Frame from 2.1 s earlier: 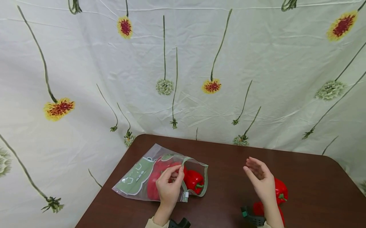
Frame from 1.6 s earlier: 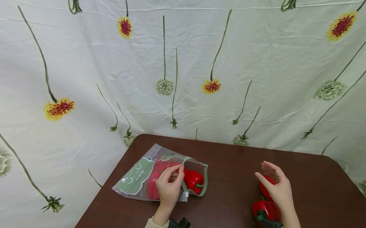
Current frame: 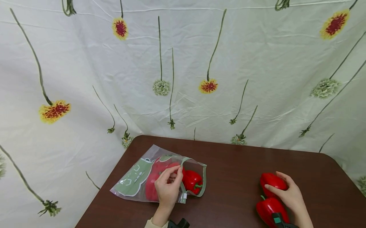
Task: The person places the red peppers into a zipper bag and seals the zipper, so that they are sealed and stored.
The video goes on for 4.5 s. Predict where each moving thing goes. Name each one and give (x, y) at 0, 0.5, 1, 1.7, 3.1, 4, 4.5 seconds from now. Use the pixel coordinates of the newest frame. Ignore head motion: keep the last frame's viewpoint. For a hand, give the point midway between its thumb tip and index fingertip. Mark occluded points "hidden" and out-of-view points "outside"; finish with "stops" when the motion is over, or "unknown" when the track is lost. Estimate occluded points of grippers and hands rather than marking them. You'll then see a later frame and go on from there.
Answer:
red bell pepper: (273, 185) (274, 178) (264, 175) (234, 174) (195, 176) (190, 175) (188, 173)
right hand: (265, 177) (266, 171) (254, 168) (226, 170) (193, 172) (186, 173) (187, 176)

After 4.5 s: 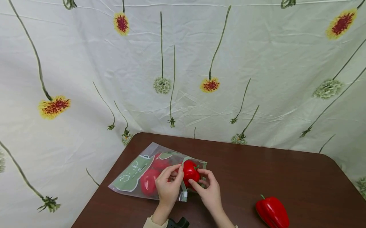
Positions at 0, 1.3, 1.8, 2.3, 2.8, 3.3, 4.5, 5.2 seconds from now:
red bell pepper: (188, 172) (175, 162) stops
red bell pepper: (272, 212) (272, 212) (272, 212) (272, 212) (272, 212) (271, 212) (265, 207) (243, 192)
right hand: (187, 174) (191, 175) (216, 178) (242, 182) (267, 189) (269, 196) (257, 193) (236, 178)

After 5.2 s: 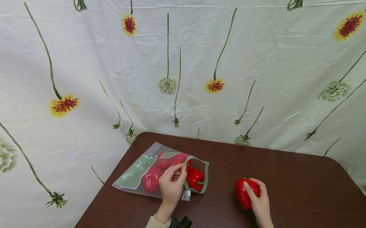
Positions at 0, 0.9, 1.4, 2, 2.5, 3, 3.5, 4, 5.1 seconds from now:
red bell pepper: (247, 193) (218, 180) (210, 175) (201, 177) (196, 174) (190, 172) (184, 171) (182, 171) hidden
right hand: (240, 179) (214, 167) (208, 164) (200, 167) (195, 170) (186, 170) (184, 171) (182, 172) (201, 175)

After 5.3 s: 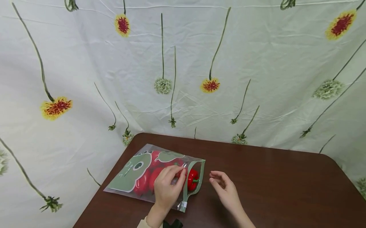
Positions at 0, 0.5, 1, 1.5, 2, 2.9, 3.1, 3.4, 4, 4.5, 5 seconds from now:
clear zipper bag with green print: (156, 175) (156, 175) (156, 175) (156, 175) (156, 175) (156, 175) (156, 176) (156, 176) (156, 175) (157, 171) (161, 170)
left hand: (178, 170) (178, 174) (171, 187) (167, 198) (168, 208) (174, 212) (174, 213) (172, 214) (170, 209) (165, 201) (160, 200)
right hand: (203, 175) (209, 179) (202, 190) (190, 199) (180, 205) (175, 209) (175, 208) (175, 207) (177, 196) (179, 189) (189, 180)

